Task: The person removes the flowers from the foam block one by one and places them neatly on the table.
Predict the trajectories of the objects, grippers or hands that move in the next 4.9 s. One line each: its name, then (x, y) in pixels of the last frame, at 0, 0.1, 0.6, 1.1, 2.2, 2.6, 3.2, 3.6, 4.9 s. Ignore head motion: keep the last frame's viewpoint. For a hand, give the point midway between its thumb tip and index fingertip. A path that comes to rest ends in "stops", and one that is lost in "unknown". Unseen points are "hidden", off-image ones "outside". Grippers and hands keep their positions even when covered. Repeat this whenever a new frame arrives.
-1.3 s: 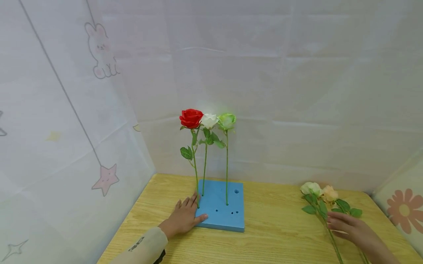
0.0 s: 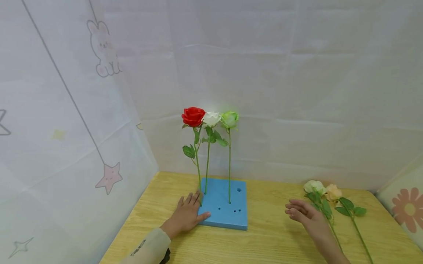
right hand: (285, 204) (280, 204) (272, 204) (262, 201) (243, 196) (236, 193) (228, 190) (226, 189) (209, 183)

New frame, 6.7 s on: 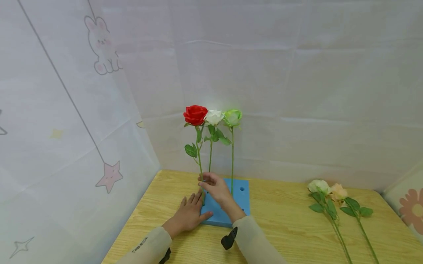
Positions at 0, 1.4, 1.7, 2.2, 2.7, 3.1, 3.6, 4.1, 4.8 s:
red rose with leafy stem: (198, 150) (197, 152) (197, 151) (196, 152) (199, 142) (202, 141) (210, 142) (217, 143) (230, 144)
right hand: (194, 179) (192, 180) (192, 180) (192, 179) (193, 172) (196, 172) (203, 173) (210, 174) (221, 175)

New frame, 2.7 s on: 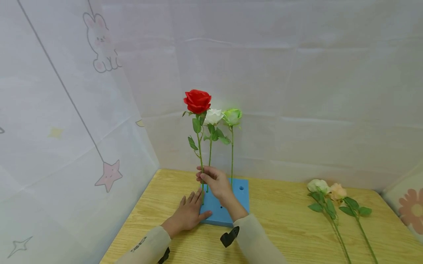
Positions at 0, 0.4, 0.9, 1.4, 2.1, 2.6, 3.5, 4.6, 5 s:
red rose with leafy stem: (199, 141) (201, 140) (209, 141) (217, 142) (230, 144) (238, 148) (254, 154) (278, 168) (283, 172)
right hand: (192, 171) (195, 171) (202, 173) (210, 174) (220, 175) (228, 178) (244, 186) (269, 196) (274, 199)

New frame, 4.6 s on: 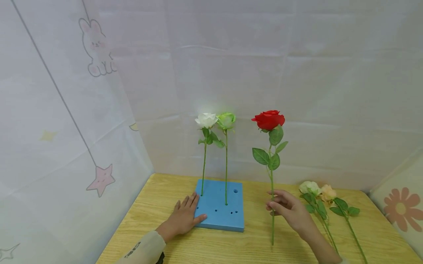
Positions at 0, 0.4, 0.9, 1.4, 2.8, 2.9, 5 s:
red rose with leafy stem: (272, 169) (276, 174) (282, 179) (288, 185) (298, 200) (300, 200) hidden
right hand: (263, 197) (268, 200) (275, 203) (281, 208) (295, 220) (296, 220) unknown

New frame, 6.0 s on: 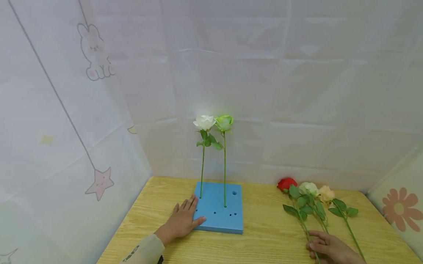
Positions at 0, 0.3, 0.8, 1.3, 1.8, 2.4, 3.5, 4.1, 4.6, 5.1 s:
right hand: (303, 240) (304, 241) (307, 235) (299, 220) (284, 212) (272, 205) (258, 195) (251, 191) (246, 188) (241, 187)

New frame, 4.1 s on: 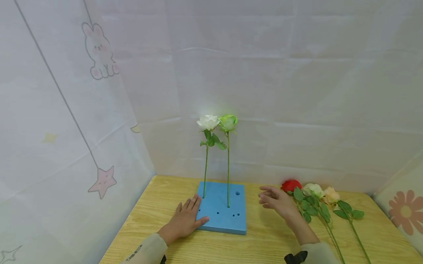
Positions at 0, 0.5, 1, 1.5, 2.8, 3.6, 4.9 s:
right hand: (255, 192) (250, 189) (245, 188) (239, 185) (230, 178) (224, 175) (220, 176)

